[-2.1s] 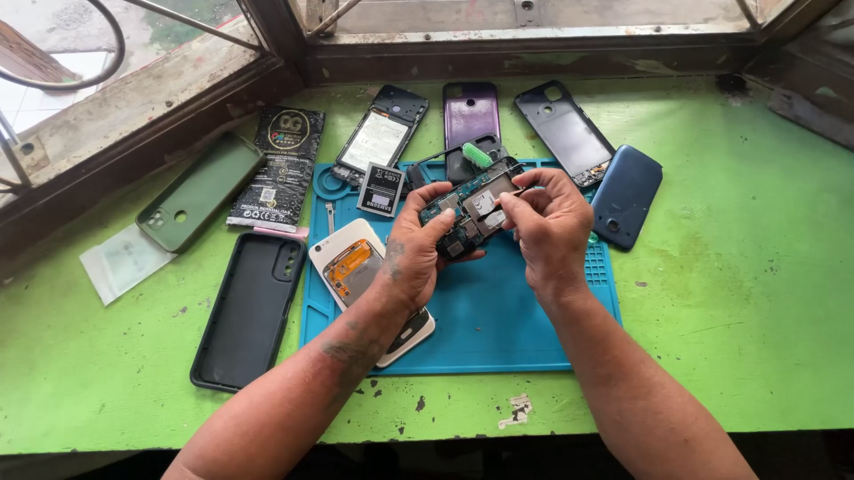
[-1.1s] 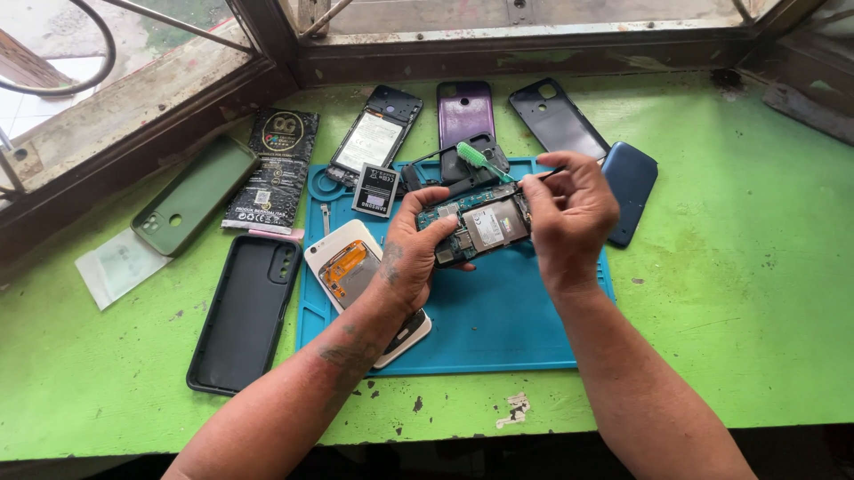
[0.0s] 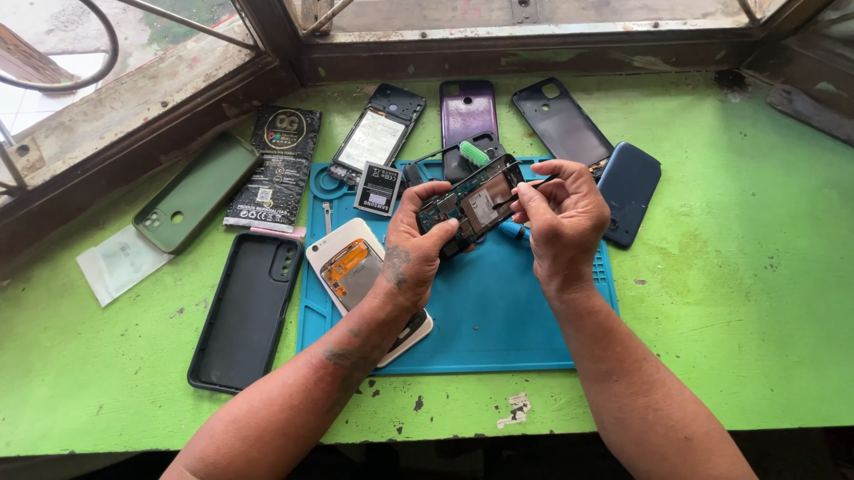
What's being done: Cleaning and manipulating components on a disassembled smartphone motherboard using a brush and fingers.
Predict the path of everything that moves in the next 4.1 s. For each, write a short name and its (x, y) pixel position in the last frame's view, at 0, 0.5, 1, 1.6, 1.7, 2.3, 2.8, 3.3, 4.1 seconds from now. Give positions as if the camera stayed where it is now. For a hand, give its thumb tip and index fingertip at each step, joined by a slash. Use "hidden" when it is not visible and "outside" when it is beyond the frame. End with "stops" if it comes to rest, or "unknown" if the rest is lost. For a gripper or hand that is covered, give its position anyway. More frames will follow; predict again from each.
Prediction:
thin black pry tool: (526, 191) (521, 193) (512, 196) (506, 199) (507, 199) (506, 199) (506, 199) (505, 209) (531, 204)
left hand: (452, 219)/(445, 184) (454, 220)/(446, 185) (447, 212)/(448, 186) (447, 211)/(448, 186) (447, 210)/(448, 185) (450, 209)/(452, 187) (450, 205)/(449, 185) (441, 200)/(442, 183) (430, 199)/(423, 173)
right hand: (523, 185)/(532, 171) (519, 188)/(528, 175) (501, 196)/(507, 186) (496, 196)/(502, 184) (497, 197)/(505, 182) (499, 197)/(509, 168) (499, 199)/(510, 165) (492, 214)/(500, 172) (529, 202)/(531, 162)

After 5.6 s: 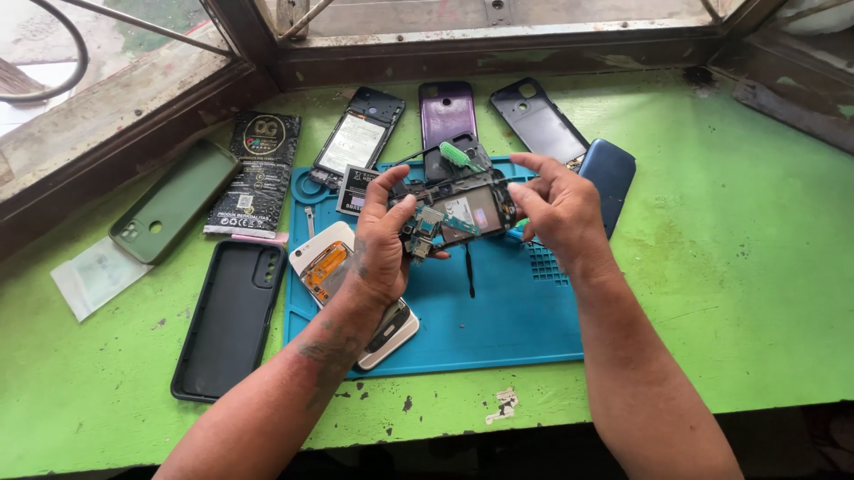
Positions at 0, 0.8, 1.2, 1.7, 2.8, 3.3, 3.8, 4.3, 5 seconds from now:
disassembled black smartphone chassis: (460, 209) (487, 186) (491, 183) (458, 199) (447, 210) (446, 220) (457, 224) stops
teal smartphone motherboard: (428, 225) (451, 198) (448, 196) (418, 209) (412, 221) stops
green toothbrush: (472, 167) (472, 167) (472, 167) (472, 167) (472, 167) (472, 167) (472, 167) (494, 183) (496, 182)
left hand: (409, 197)/(406, 168) (440, 217)/(411, 172) (437, 213)/(415, 177) (406, 199)/(385, 154) (410, 210)/(406, 172) (416, 202)/(408, 175) (448, 191)/(444, 168) (487, 200)/(491, 186) (467, 200)/(471, 193)
right hand: (519, 187)/(516, 157) (542, 177)/(556, 130) (545, 172)/(563, 125) (506, 188)/(517, 144) (507, 195)/(494, 172) (502, 196)/(488, 183) (507, 191)/(494, 174) (502, 178)/(501, 178) (505, 192)/(505, 179)

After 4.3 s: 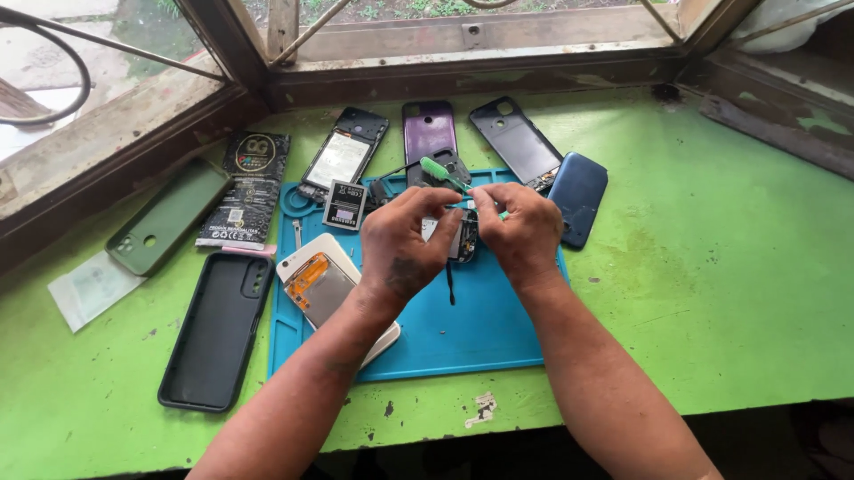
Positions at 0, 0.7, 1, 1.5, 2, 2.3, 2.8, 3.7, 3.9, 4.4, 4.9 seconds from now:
green toothbrush: (471, 195) (474, 194) (478, 188) (555, 163) (566, 161) (567, 161) (566, 159) (493, 197) (484, 199) (469, 210) (469, 205)
small circuit board with orange flex cable: hidden hidden hidden hidden hidden hidden hidden (453, 208) (435, 206) (407, 202) (403, 209)
left hand: (460, 210)/(462, 196) (440, 210)/(444, 204) (443, 213)/(445, 206) (455, 225)/(457, 211) (515, 243)/(508, 223) (527, 238)/(516, 214) (521, 233)/(515, 213) (456, 224)/(449, 214) (438, 218)/(431, 211) (408, 207)/(405, 204) (379, 198)/(405, 187)
right hand: (477, 189)/(477, 190) (483, 203)/(483, 191) (486, 198)/(488, 185) (552, 162)/(554, 151) (562, 158)/(565, 148) (563, 158)/(569, 148) (562, 158)/(568, 146) (488, 197)/(488, 184) (481, 202)/(481, 188) (469, 219)/(468, 202) (473, 212)/(467, 193)

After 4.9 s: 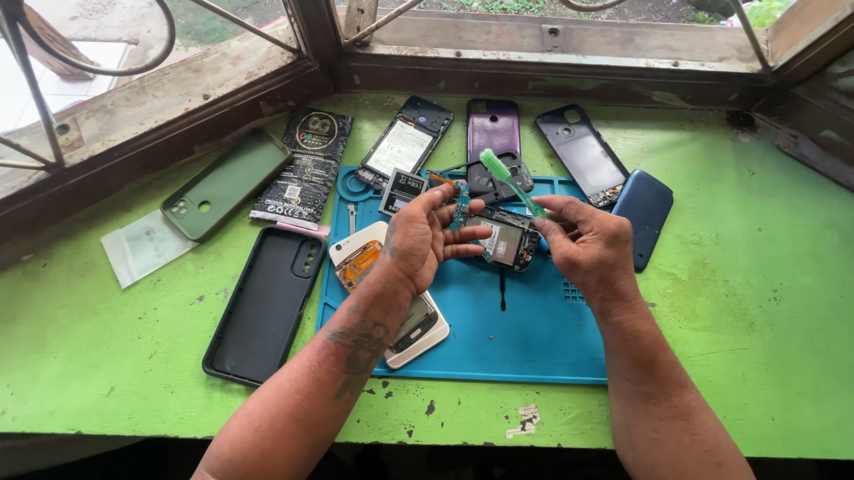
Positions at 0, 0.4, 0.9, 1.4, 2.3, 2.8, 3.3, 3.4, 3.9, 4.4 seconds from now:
green toothbrush: (536, 212) (523, 233) (529, 226) (533, 219) (537, 214) (525, 233) (527, 226) (519, 236) (522, 243) (525, 242)
small circuit board with orange flex cable: (462, 207) (458, 214) (467, 212) (470, 208) (474, 205) (473, 204) (470, 205) (466, 204) (465, 224) (468, 227)
left hand: (441, 192)/(465, 184) (436, 185)/(465, 184) (449, 200)/(470, 182) (464, 221)/(475, 194) (465, 221)/(477, 197) (461, 223)/(472, 190) (445, 200)/(469, 185) (440, 187)/(467, 191) (462, 203)/(460, 202) (468, 201)/(474, 213)
right hand: (539, 220)/(535, 200) (525, 235)/(514, 217) (535, 228)/(526, 206) (540, 222)/(532, 201) (546, 219)/(540, 196) (531, 236)/(522, 215) (534, 230)/(527, 208) (528, 240)/(519, 219) stops

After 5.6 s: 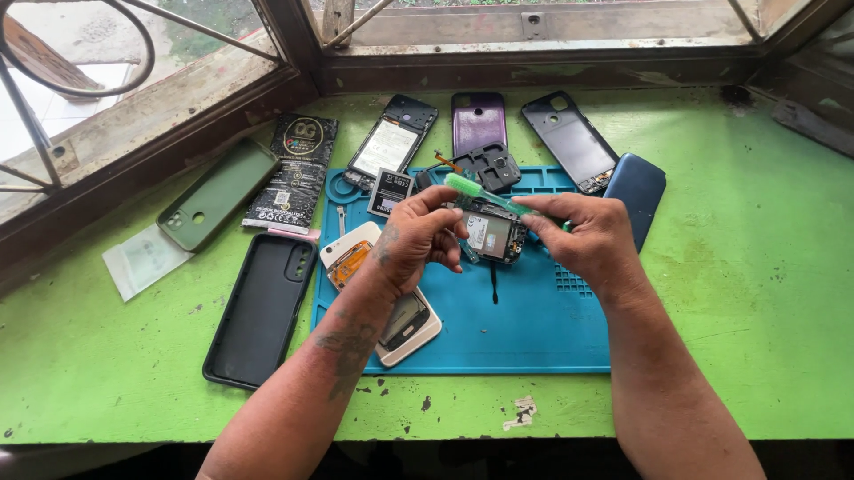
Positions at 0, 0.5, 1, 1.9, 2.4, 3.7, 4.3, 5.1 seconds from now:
green toothbrush: (518, 209) (526, 205) (515, 208) (518, 203) (513, 215) (503, 242) (507, 236) (513, 229)
small circuit board with orange flex cable: (462, 209) (461, 204) (458, 209) (462, 205) (454, 211) (454, 230) stops
left hand: (461, 211)/(469, 196) (457, 207)/(464, 194) (453, 204)/(462, 194) (456, 207)/(470, 191) (448, 201)/(466, 181) (444, 194)/(448, 197) (446, 195)/(447, 203) (447, 193)/(452, 209)
right hand: (528, 214)/(520, 194) (533, 210)/(525, 189) (526, 211)/(516, 191) (527, 210)/(520, 188) (521, 219)/(511, 198) (516, 243)/(504, 227) (521, 237)/(509, 219) (525, 230)/(514, 212)

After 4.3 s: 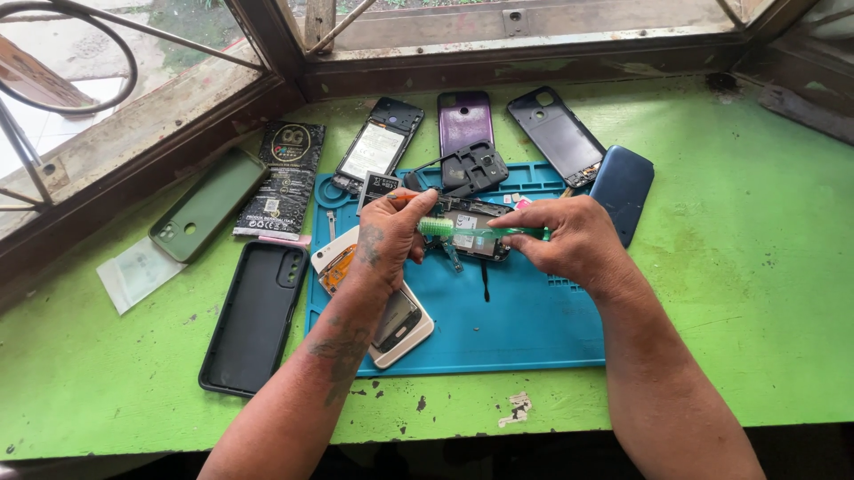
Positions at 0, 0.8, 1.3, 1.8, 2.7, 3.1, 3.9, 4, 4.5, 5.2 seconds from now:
green toothbrush: (494, 233) (499, 226) (501, 216) (505, 211) (482, 240) (478, 243) (554, 192) (548, 194) (548, 193) (526, 191)
small circuit board with orange flex cable: (444, 237) (443, 236) (447, 232) (450, 225) (464, 219) (469, 221) (495, 209) (491, 209) (492, 208) (457, 199)
left hand: (433, 194)/(435, 203) (433, 193)/(439, 209) (424, 188)/(439, 203) (436, 192)/(441, 202) (458, 216)/(454, 197) (459, 218)/(458, 198) (483, 230)/(480, 211) (485, 236)/(481, 224) (481, 223)/(478, 231) (455, 212)/(457, 222)
right hand: (508, 234)/(495, 216) (511, 226)/(499, 209) (513, 221)/(503, 203) (517, 213)/(508, 195) (478, 238)/(469, 211) (477, 236)/(469, 225) (506, 201)/(504, 205) (503, 205)/(500, 208) (504, 205)/(501, 209) (506, 198)/(501, 174)

